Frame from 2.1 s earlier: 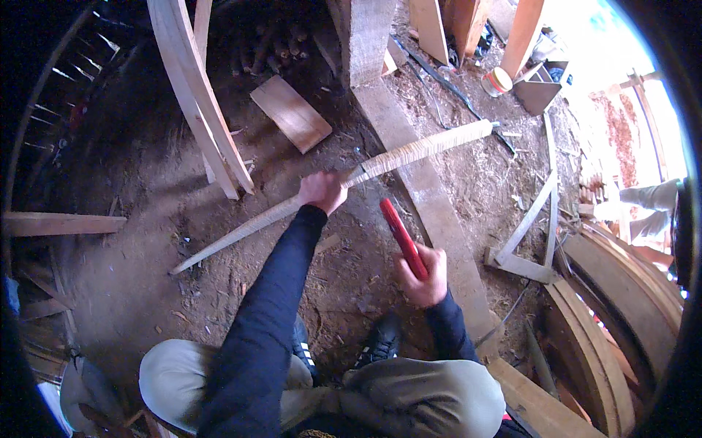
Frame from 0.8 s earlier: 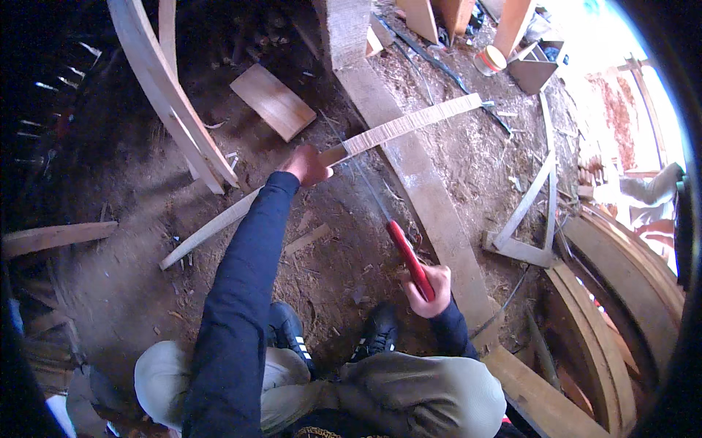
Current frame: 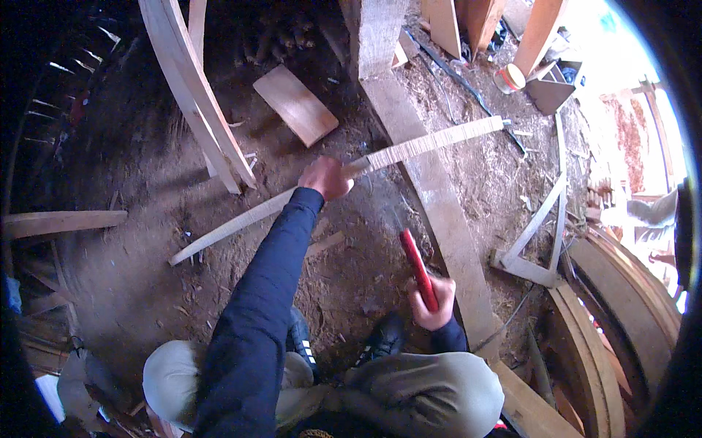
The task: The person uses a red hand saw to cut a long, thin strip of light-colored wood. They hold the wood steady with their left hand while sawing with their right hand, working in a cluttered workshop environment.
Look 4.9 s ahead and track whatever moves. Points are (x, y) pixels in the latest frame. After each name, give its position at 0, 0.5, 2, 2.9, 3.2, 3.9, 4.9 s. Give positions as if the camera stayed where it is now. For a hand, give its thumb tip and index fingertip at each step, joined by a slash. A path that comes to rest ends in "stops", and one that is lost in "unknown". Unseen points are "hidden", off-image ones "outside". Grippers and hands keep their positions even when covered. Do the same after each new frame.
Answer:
red-handled hand saw: (407, 237) (397, 205) (387, 197) (393, 204) (388, 207) (394, 232) (412, 231)
right hand: (409, 280)/(411, 275) (406, 261)/(411, 261) (400, 244)/(405, 245) (401, 264)/(410, 261) (401, 266)/(410, 264) (397, 286)/(409, 287) (407, 299)/(421, 301)

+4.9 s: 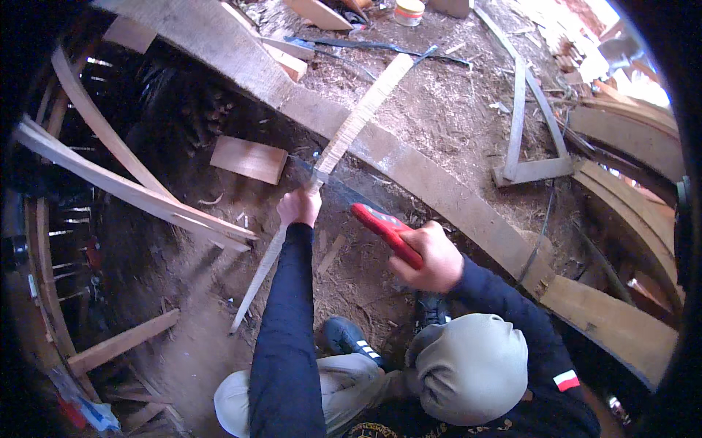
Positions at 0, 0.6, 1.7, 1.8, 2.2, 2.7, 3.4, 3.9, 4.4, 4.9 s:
red-handled hand saw: (362, 211) (355, 224) (355, 216) (342, 210) (361, 200) (360, 209) (373, 211) (360, 204) (356, 206) (327, 187)
left hand: (314, 189)/(303, 198) (315, 192)/(304, 200) (316, 191)/(308, 197) (316, 191)/(308, 196) (319, 190)/(310, 193) (315, 194)/(306, 194) (320, 194)/(309, 194) (322, 203)/(312, 199) (322, 202)/(312, 197) (325, 194)/(314, 192)
right hand: (391, 270)/(406, 266) (381, 269)/(388, 261) (389, 274)/(399, 267) (376, 261)/(389, 256) (397, 245)/(406, 242) (400, 253)/(404, 247) (398, 245)/(398, 240) (389, 247)/(391, 241) (378, 239)/(387, 231) (349, 221)/(373, 213)

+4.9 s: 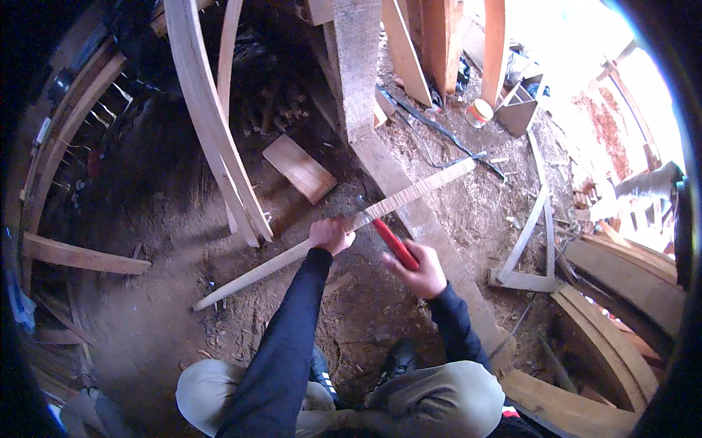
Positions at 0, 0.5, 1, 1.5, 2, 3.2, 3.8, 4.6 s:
red-handled hand saw: (380, 226) (394, 269) (384, 261) (402, 277) (379, 249) (381, 251) (377, 246) (384, 254)
left hand: (353, 231)/(344, 225) (348, 230)/(337, 229) (348, 236)/(338, 232) (348, 235)/(336, 231) (346, 237)/(338, 234) (347, 240)/(338, 240) (347, 237)/(339, 234) (351, 242)/(341, 239)
right hand: (387, 260)/(404, 262) (400, 301)/(399, 293) (389, 310)/(396, 309) (404, 312)/(408, 310) (382, 292)/(391, 291) (397, 303)/(399, 298) (392, 296)/(397, 296) (393, 305)/(396, 301)

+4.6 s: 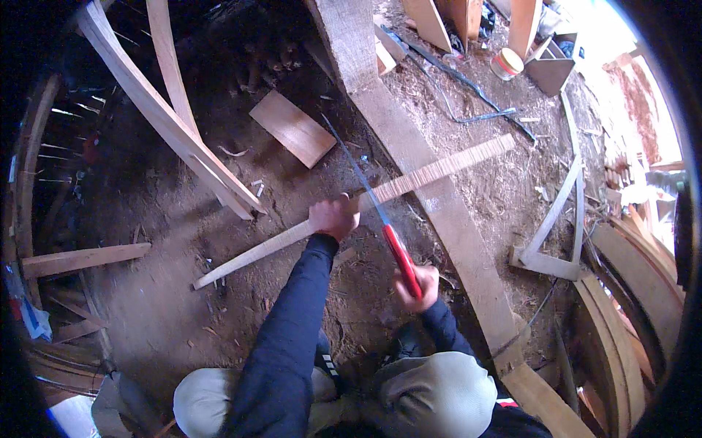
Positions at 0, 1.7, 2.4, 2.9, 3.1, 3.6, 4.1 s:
red-handled hand saw: (389, 232) (419, 245) (403, 245) (399, 242) (385, 231) (398, 240) (492, 270)
long thin light wood strip: (358, 204) (353, 193) (349, 179) (351, 179) (343, 173) (347, 185) (345, 184)
left hand: (355, 210)/(343, 207) (355, 205)/(345, 200) (344, 190)/(333, 188) (346, 189)/(336, 187) (344, 184)/(336, 179) (348, 192)/(338, 191) (349, 191)/(340, 185)
right hand: (399, 293)/(402, 289) (438, 298)/(443, 294) (410, 301)/(416, 295) (408, 296)/(412, 292) (395, 288)/(405, 286) (408, 292)/(411, 289) (476, 341)/(481, 345)

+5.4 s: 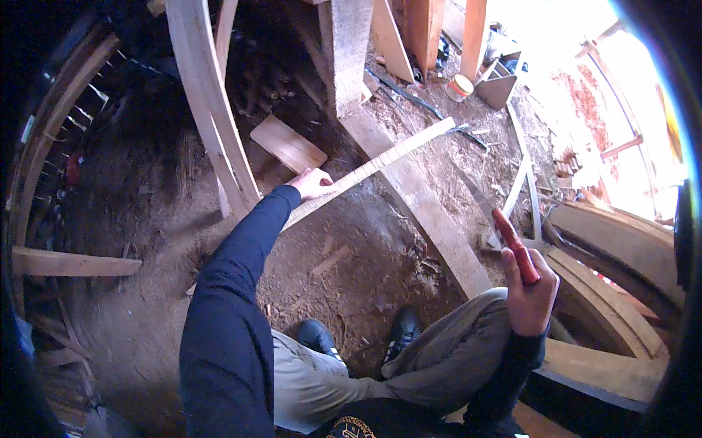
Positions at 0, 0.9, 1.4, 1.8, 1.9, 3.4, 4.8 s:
red-handled hand saw: (499, 217) (482, 232) (468, 235) (476, 228) (482, 223) (483, 224) (489, 224)
long thin light wood strip: (327, 194) (321, 184) (318, 183) (331, 178) (341, 175) (433, 190) (437, 181)
left hand: (339, 191)/(330, 186) (325, 195)/(322, 178) (335, 193)/(322, 182) (327, 192)/(320, 182) (335, 191)/(333, 185) (386, 219)/(414, 226) (384, 210)/(421, 227)
right hand: (510, 251)/(515, 260) (490, 270)/(505, 270) (477, 276)/(499, 275) (481, 264)/(501, 271) (485, 260)/(503, 268) (486, 265)/(501, 264) (487, 265)/(501, 264)

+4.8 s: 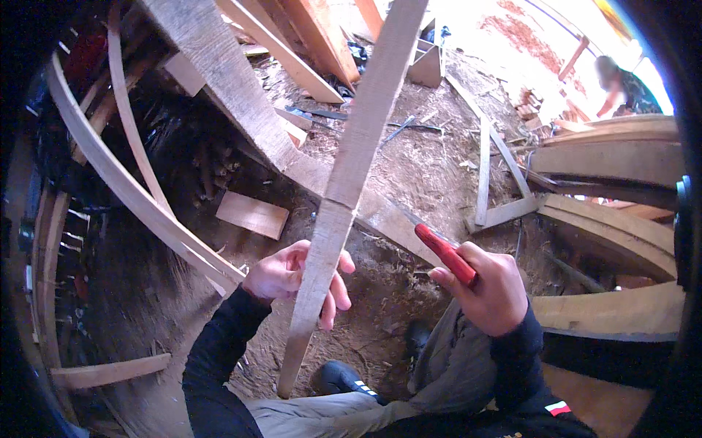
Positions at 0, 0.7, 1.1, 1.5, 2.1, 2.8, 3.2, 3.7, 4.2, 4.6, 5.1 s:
red-handled hand saw: (424, 231) (421, 231) (421, 229) (423, 230) (481, 207) (462, 197) (462, 199) (469, 199) (469, 197) (428, 186) (389, 232)
long thin light wood strip: (332, 224) (303, 194) (312, 197) (346, 184) (313, 228) (327, 223) (327, 223) (327, 223) (327, 223) (307, 242) (315, 241)
left hand: (293, 273)/(351, 265) (261, 216)/(312, 229) (266, 224)/(324, 254) (323, 233)/(340, 244) (336, 240)/(330, 239) (312, 208)/(304, 201) (273, 194)/(286, 211) (292, 214)/(289, 220) (310, 235)/(297, 218) (313, 222)/(301, 228) (320, 240)/(314, 226)
right hand: (436, 275)/(457, 264) (435, 272)/(455, 262) (434, 274)/(457, 263) (437, 273)/(459, 263) (518, 220)/(510, 242) (521, 217)/(505, 233) (521, 216)/(501, 236) (529, 218)/(505, 232) (548, 219)/(516, 228) (495, 221)/(473, 233) (403, 280)/(414, 271)

